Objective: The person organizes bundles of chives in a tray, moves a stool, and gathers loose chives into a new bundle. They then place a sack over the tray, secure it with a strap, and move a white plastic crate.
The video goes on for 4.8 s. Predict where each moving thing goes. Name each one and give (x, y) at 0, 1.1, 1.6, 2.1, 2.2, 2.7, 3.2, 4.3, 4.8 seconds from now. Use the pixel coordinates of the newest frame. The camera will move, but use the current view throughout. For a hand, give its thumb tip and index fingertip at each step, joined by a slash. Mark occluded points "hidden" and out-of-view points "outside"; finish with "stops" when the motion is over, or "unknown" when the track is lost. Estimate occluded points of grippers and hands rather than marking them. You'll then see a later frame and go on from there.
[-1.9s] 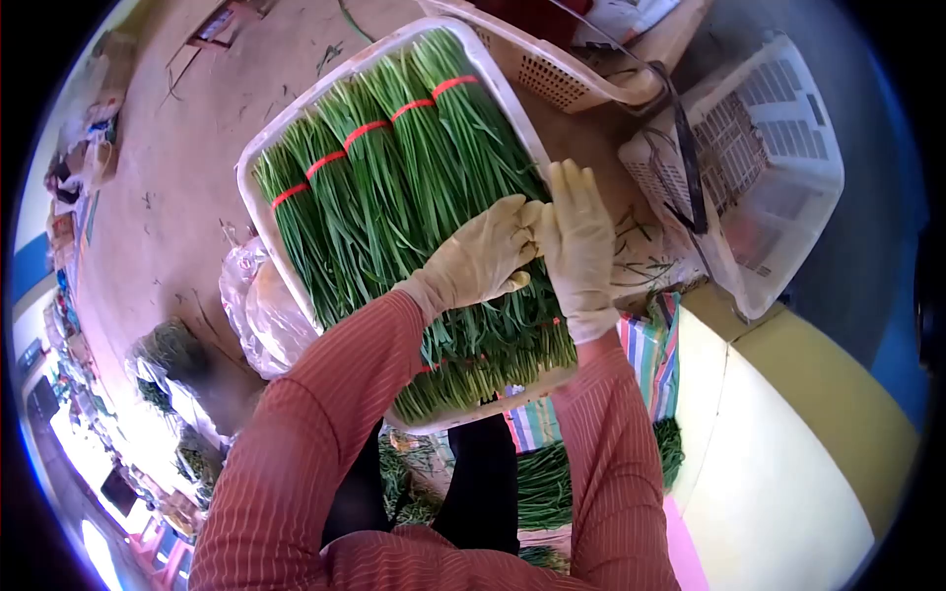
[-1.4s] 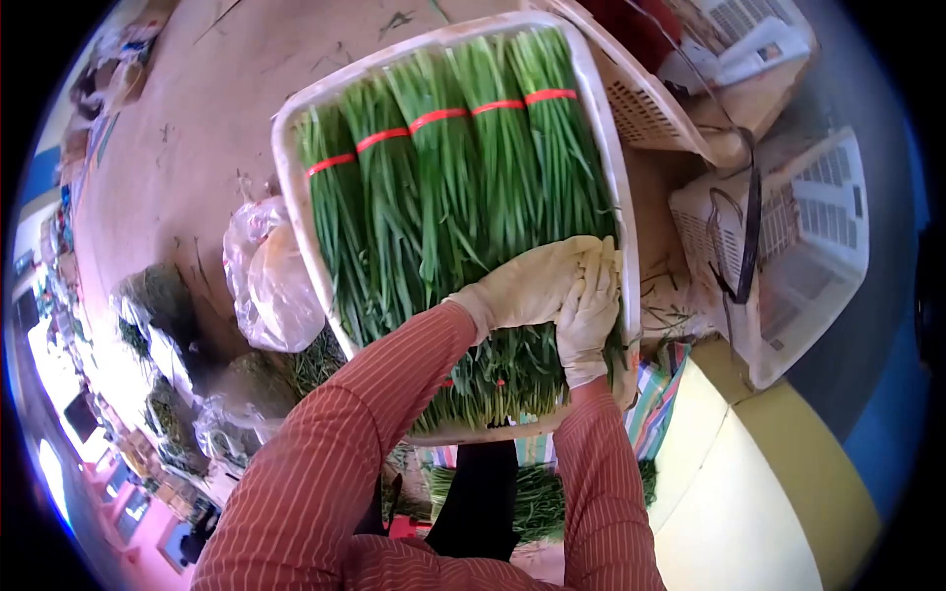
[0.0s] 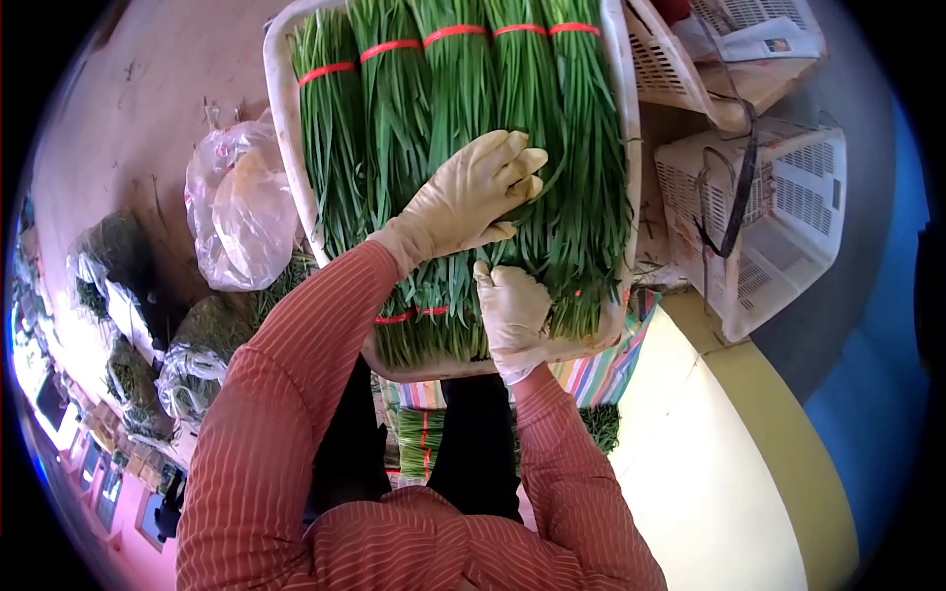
left hand: (510, 231)/(530, 180) (644, 203)/(661, 164) (611, 175)/(619, 146) (589, 150)/(592, 140) (601, 170)/(598, 150) (281, 193)/(263, 169) (383, 170)/(342, 128) (436, 206)/(432, 146) (520, 267)/(532, 216)
right hand: (479, 264)/(500, 291) (578, 404)/(588, 400) (589, 209)/(623, 168) (579, 208)/(610, 172) (586, 206)/(617, 168) (547, 42)/(560, 2) (410, 196)/(411, 133) (513, 288)/(520, 277) (515, 362)/(520, 362)

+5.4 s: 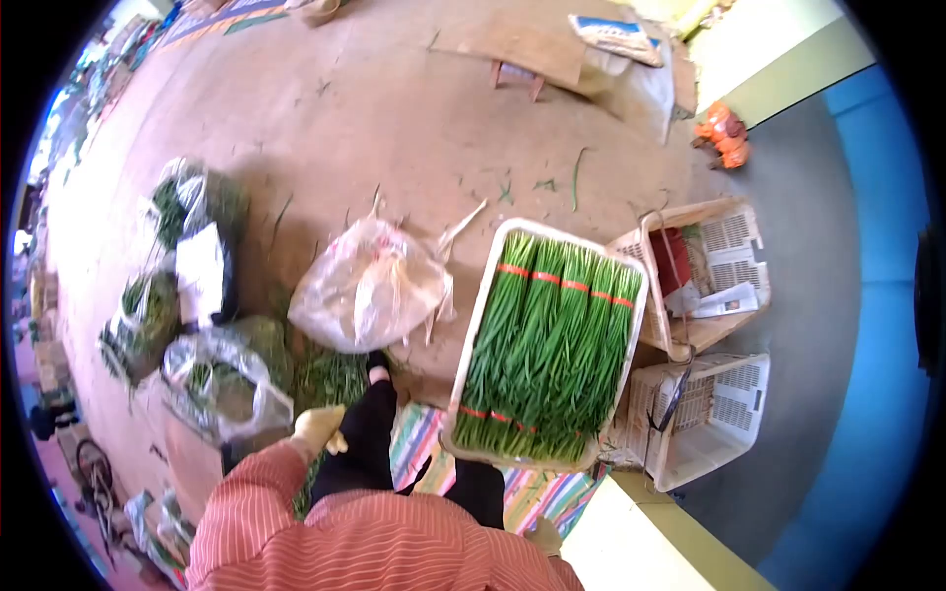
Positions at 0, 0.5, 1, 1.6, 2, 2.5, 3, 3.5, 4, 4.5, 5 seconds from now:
white and blue printed sack: (616, 38) (616, 38) (616, 38) (616, 38) (616, 38) (616, 38) (612, 41) outside (646, 58) (622, 151) (598, 192)
translucent plastic bag with red print: (370, 287) (370, 287) (370, 287) (370, 287) (370, 287) (370, 287) (370, 287) (370, 287) (370, 287) (370, 287) (379, 234)
left hand: (341, 420)/(338, 427) (248, 407)/(252, 405) (311, 89)/(301, 114) (396, 53)/(381, 68) (519, 25)/(506, 38) (598, 55)/(591, 67) (662, 122)/(657, 125) (659, 32)/(658, 42) (686, 105)/(676, 106) (694, 164)/(684, 168) (671, 177)/(671, 181)
right hand: (528, 527)/(536, 524) (472, 377)/(475, 382) (537, 373)/(542, 381) (697, 116)/(698, 127) (711, 151)/(710, 161) (698, 54)/(698, 60) (648, 61)/(657, 63) (648, 6)/(642, 7) (695, 72)/(691, 75) (465, 135)/(421, 121) (400, 199)/(401, 199)

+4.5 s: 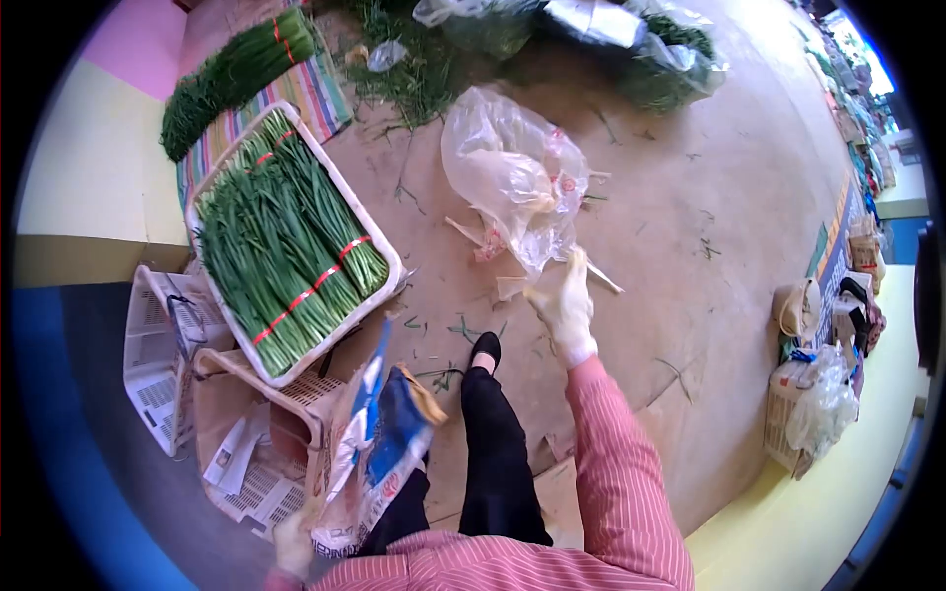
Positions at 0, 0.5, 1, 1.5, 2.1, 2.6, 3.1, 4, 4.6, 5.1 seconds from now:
white and blue printed sack: (370, 451) (368, 398) (382, 403) (458, 404) (484, 377) (556, 316) (220, 65) (242, 218) (241, 235) (293, 248)
translucent plastic bag with red print: (514, 174) (517, 178) (653, 520) (541, 569) stops
left hand: (309, 519)/(315, 506) (323, 487)/(326, 486) (281, 441)/(294, 433) (324, 449)/(340, 433) (451, 468)/(460, 466) (420, 280)/(430, 284) (88, 122)/(108, 106) (178, 270)/(192, 265) (180, 302)/(196, 303) (276, 366)/(277, 375)
right hand: (529, 292)/(579, 252) (529, 215)/(530, 217) outside outside (568, 495)/(542, 490) (784, 424)/(735, 399) (237, 64)/(262, 81) (259, 163)/(265, 173) (296, 206)/(288, 213) (355, 302)/(363, 316)

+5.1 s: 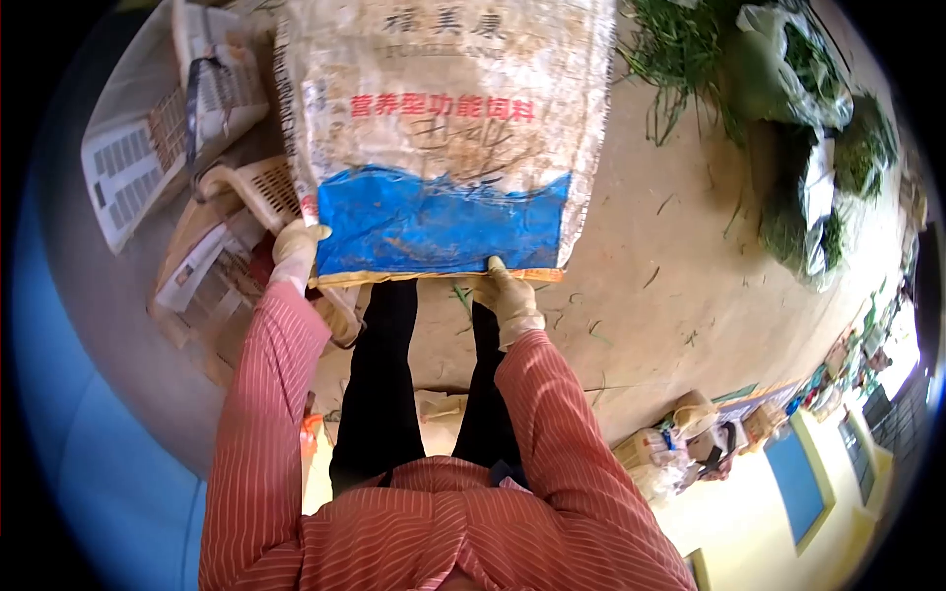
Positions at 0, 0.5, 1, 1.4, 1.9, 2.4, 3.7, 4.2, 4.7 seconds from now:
white and blue printed sack: (440, 111) (458, 96) (458, 96) (458, 96) (458, 96) (458, 96) (505, 107) (476, 87) (476, 87)
metal crate handle with black strap: hidden hidden hidden hidden hidden hidden (514, 320) (516, 234) (533, 212)
left hand: (325, 228)/(317, 232) (384, 224)/(362, 227) (439, 304)/(431, 303) (373, 271)/(389, 251) (433, 242)/(405, 226) (458, 268)/(466, 246) (482, 311)/(492, 293) (470, 222)/(493, 227) (481, 206)/(494, 236)
right hand: (492, 257)/(484, 267) (558, 270)/(571, 252) (535, 253)/(537, 245) (547, 271)/(542, 261) (547, 279)/(536, 266) (615, 259)/(606, 246) (523, 266)/(543, 256) (549, 213)/(561, 218) (691, 283)/(693, 278)

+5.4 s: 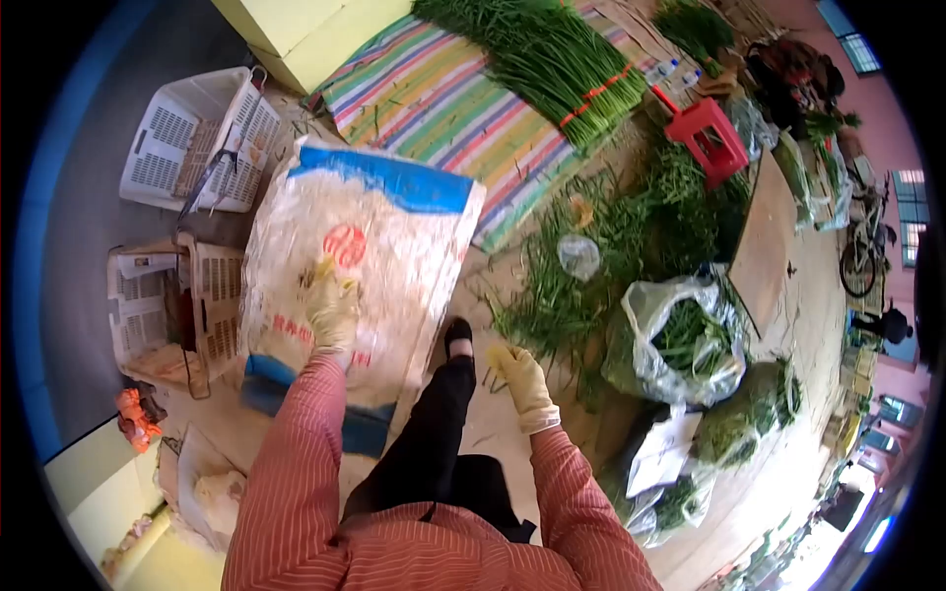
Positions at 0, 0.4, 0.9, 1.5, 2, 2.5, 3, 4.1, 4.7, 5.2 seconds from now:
empty white plastic crate with black strap: (200, 143) (200, 143) (200, 143) (200, 143) (200, 143) (200, 143) (200, 143) (173, 137) (109, 150) (152, 147)
bare metal crate handle: hidden hidden (372, 134) (325, 194) (337, 199) stops
left hand: (344, 287)/(333, 262) (411, 179)/(403, 151) (414, 187)/(402, 160) (404, 223)/(391, 202) (408, 326)/(406, 324) (409, 215)/(424, 233) (447, 206)/(455, 217) (226, 147)/(246, 132) (62, 211)/(72, 195) (113, 112)/(110, 128)
right hand: (496, 351)/(495, 355) (483, 210)/(473, 219) (449, 148)/(449, 169) (429, 230)/(442, 222) (464, 254)/(458, 231) (514, 76)/(529, 81) (282, 60)/(286, 62) (126, 115)/(133, 106) (74, 112)/(79, 111) (193, 94)/(200, 96)

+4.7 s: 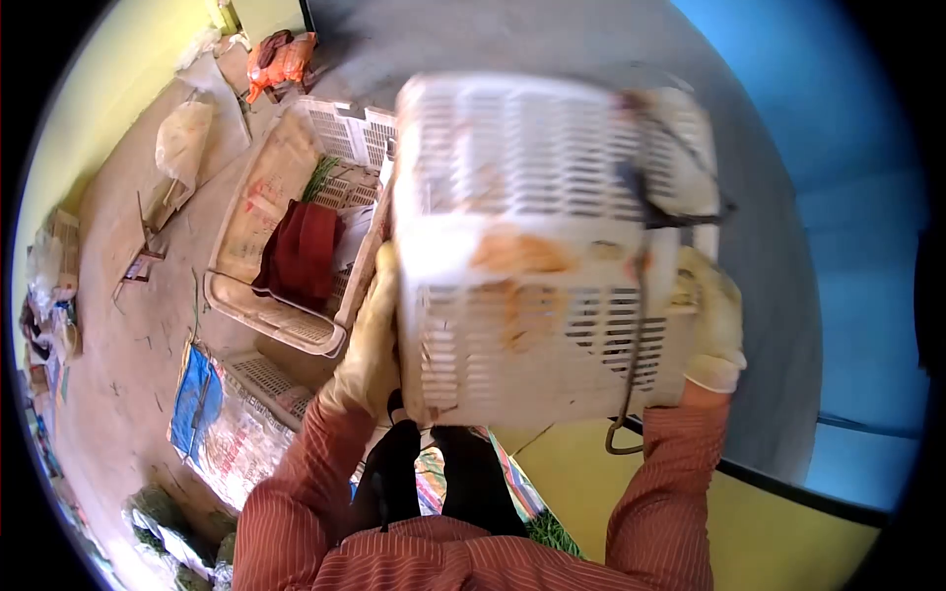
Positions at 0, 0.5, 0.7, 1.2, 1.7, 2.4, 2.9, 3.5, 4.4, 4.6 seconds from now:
empty white plastic crate with black strap: (547, 251) (554, 230) (543, 243) (540, 261) (590, 291) (413, 285) (199, 456) (248, 503) (251, 495) (258, 479)
left hand: (389, 254)/(445, 248) (620, 260)/(603, 233) (598, 291)/(585, 257) (545, 251)/(535, 207) (450, 300)/(471, 304) (270, 559)/(297, 523) (303, 541)/(287, 521) outside outside outside
right hand: (677, 261)/(665, 269) (573, 331)/(570, 328) (555, 339)/(551, 339) (547, 351)/(546, 348) (683, 332)/(674, 332) unknown

